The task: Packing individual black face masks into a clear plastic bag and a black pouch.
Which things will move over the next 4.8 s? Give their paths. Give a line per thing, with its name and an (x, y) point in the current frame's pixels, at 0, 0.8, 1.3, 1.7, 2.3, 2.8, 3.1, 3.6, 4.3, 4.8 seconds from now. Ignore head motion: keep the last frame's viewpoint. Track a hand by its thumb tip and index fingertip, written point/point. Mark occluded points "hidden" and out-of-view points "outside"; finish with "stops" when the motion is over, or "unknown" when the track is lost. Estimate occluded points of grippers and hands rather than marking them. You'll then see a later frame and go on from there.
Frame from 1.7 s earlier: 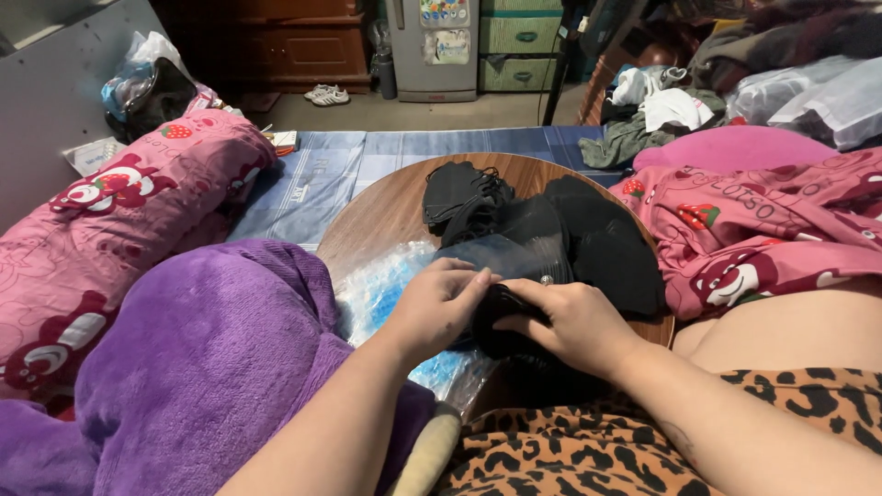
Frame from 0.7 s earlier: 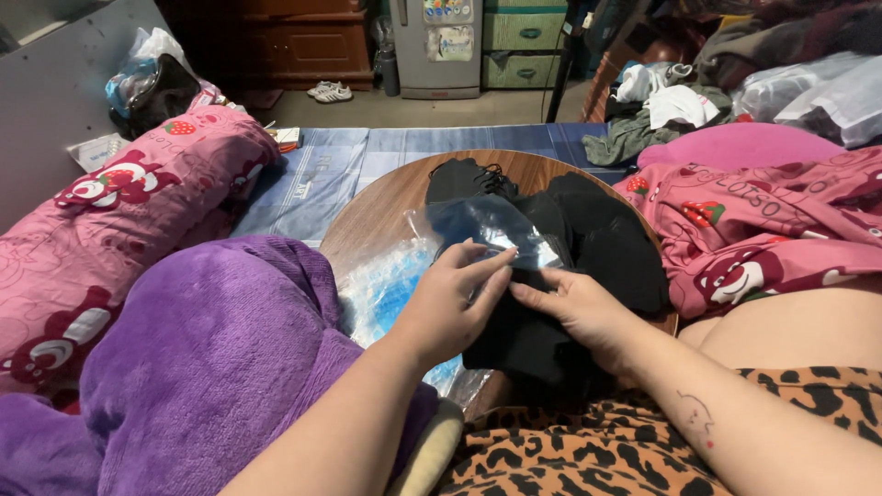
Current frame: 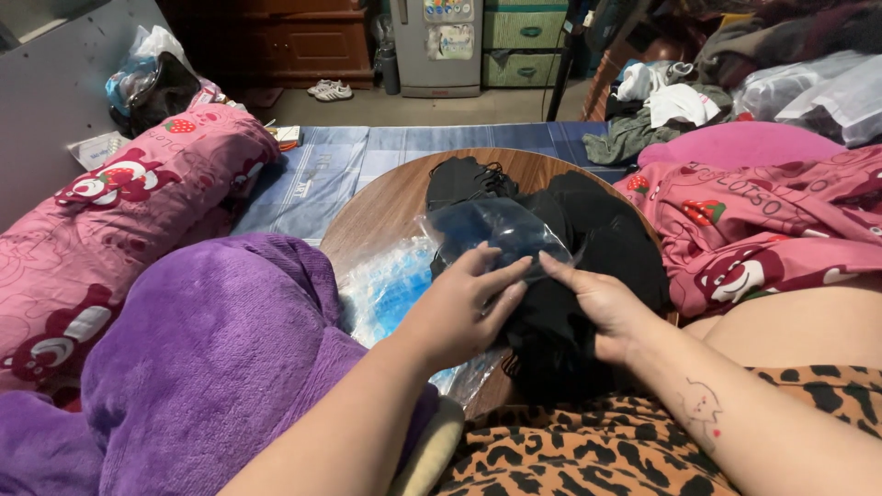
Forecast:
clear plastic bag: (496, 234) (493, 230) (524, 240) (519, 240) (538, 257) (550, 289) (538, 301) (553, 313) (487, 245) (529, 265)
small bundle of black face masks: (540, 310) (540, 311) (552, 323) (550, 320) (540, 305) (532, 293) (514, 299) (525, 315) (487, 254) (525, 269)
left hand: (520, 287)/(532, 257) (514, 276)/(523, 249) (560, 301)/(571, 275) (551, 298)/(563, 267) (594, 334)/(606, 304) (509, 259)/(503, 225) (462, 258)/(461, 281) (507, 289)/(494, 309) (442, 228)/(454, 240) (514, 268)/(504, 282)
right hand: (533, 261)/(530, 278) (532, 265)/(525, 266) (536, 256)/(529, 261) (538, 262)/(526, 266) (528, 277)/(524, 278) (505, 303)/(512, 298) (499, 312)/(505, 305) (540, 340)/(518, 312) (547, 285)/(537, 269) (559, 244)/(545, 253)

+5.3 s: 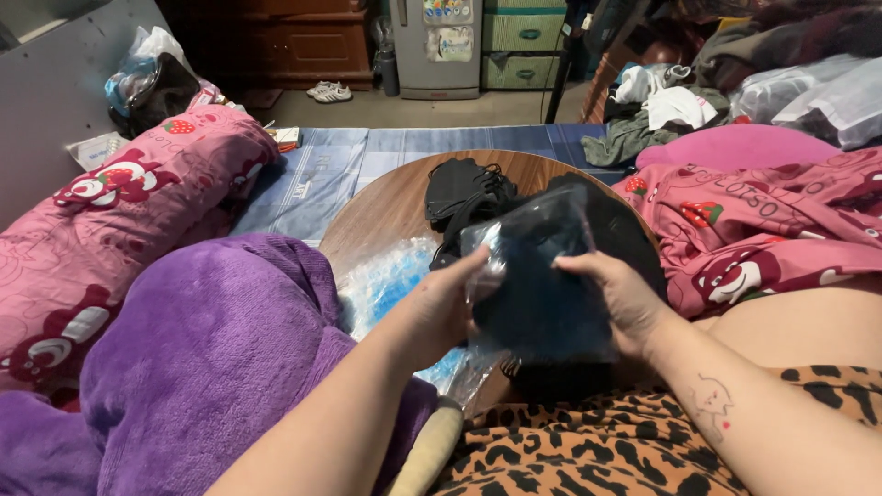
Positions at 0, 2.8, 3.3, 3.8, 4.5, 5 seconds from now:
left hand: (492, 241)/(509, 277) (470, 267)/(482, 289) (474, 279)/(477, 296) (469, 285)/(473, 299) (467, 296)/(472, 303) (425, 289)/(440, 282)

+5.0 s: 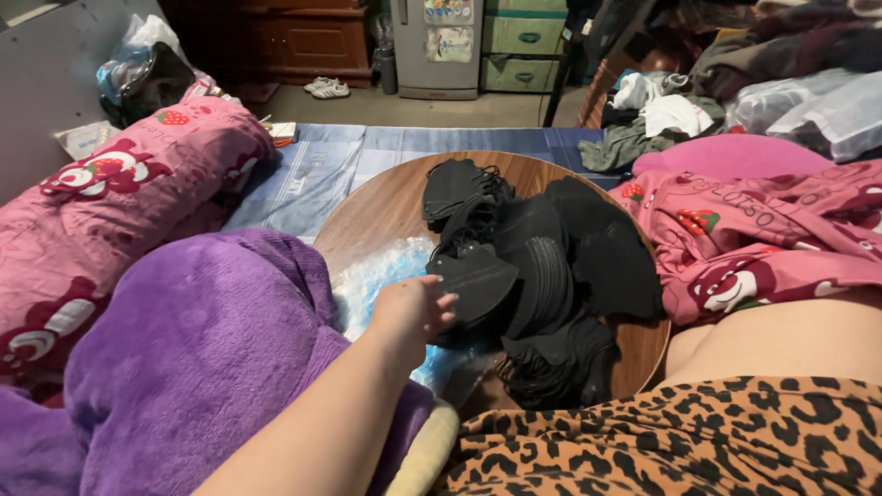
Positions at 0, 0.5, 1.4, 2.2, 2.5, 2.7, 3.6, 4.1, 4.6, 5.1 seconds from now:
stack of black face masks: (475, 280) (475, 280) (481, 285) (531, 296) (520, 316) (518, 325) stops
black face mask: hidden hidden hidden hidden hidden hidden (517, 307) (565, 270) (506, 309) (506, 314)
left hand: (423, 292)/(439, 285) (401, 283)/(406, 276) (452, 311)/(449, 319) (465, 314)/(460, 323) (478, 336)/(473, 341) (472, 340)/(474, 345) (483, 332)/(478, 334) (471, 331)/(470, 339) (458, 231)/(488, 276) (501, 260)/(507, 288)
right hand: (801, 143)/(816, 124) (496, 291)/(507, 243) (470, 294)/(493, 277) (546, 283)/(561, 305) (559, 321)/(581, 319) (576, 300)/(601, 253) (514, 300)/(539, 268) (585, 233)/(597, 258) (505, 272)/(511, 285) (517, 258)/(520, 279)

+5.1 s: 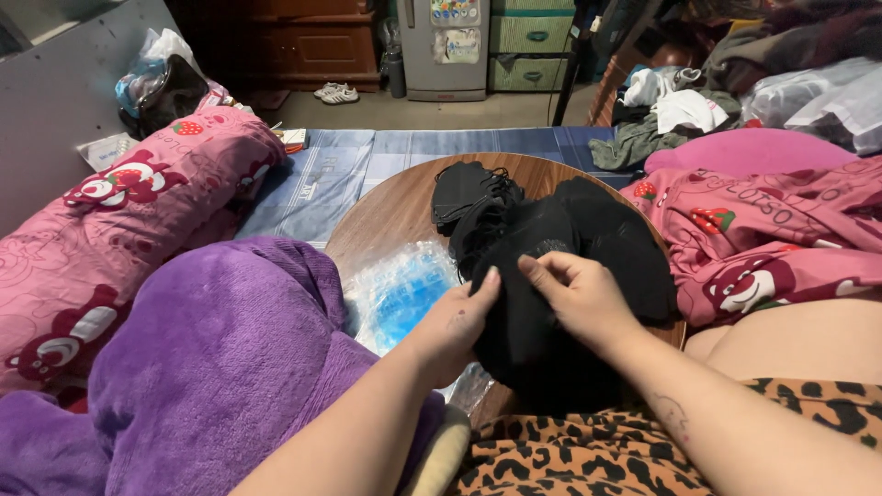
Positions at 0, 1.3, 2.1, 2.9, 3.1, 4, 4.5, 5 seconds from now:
black face mask: (513, 314) (430, 268) (450, 268) (490, 299) (491, 299) (495, 307) (448, 253) (437, 252)
black face mask: hidden (516, 314) (544, 247) (509, 293) (510, 294) (506, 307) (453, 255) (441, 254)
left hand: (506, 260)/(514, 287) (407, 242)/(418, 264) (435, 235)/(451, 257) (466, 229)/(515, 264) (451, 223)/(513, 260) (508, 253)/(517, 272) (414, 233)/(438, 250) (403, 235)/(417, 248)
right hand: (523, 258)/(527, 278) (527, 311)/(531, 272) (554, 234)/(555, 236) (506, 259)/(508, 236) (509, 262)/(510, 236) (513, 267)/(516, 253) (519, 272)/(532, 279) (505, 318)/(521, 279)

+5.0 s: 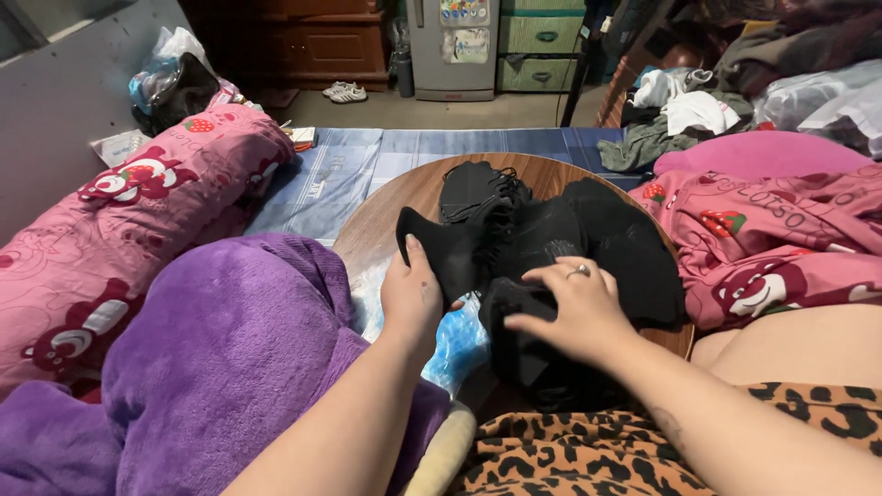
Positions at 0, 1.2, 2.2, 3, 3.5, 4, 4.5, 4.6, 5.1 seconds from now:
black face mask: (444, 252) (460, 268) (492, 293) (502, 298) (510, 307) (501, 287) (472, 254) (464, 250) (447, 251)
black face mask: (448, 254) (463, 268) (497, 293) (506, 298) (512, 307) (504, 287) (475, 255) (467, 251) (449, 253)
black face mask: (524, 314) (557, 272) (510, 290) (515, 298) (517, 307) (507, 287) (477, 257) (469, 253) (452, 253)
left hand: (410, 234)/(424, 247) (436, 240)/(456, 263) (455, 212)/(508, 255) (514, 259)/(522, 280) (529, 288)/(528, 295) (501, 262)/(509, 275) (445, 235)/(459, 253) (440, 235)/(457, 254) (414, 239)/(436, 256)
right hand: (511, 319)/(528, 281) (580, 236)/(589, 226) (518, 258)/(523, 238) (521, 260)/(528, 245) (516, 258)/(505, 244) (520, 285)/(523, 252) (523, 290)/(522, 278) (521, 286)/(523, 282) (524, 333)/(531, 288)

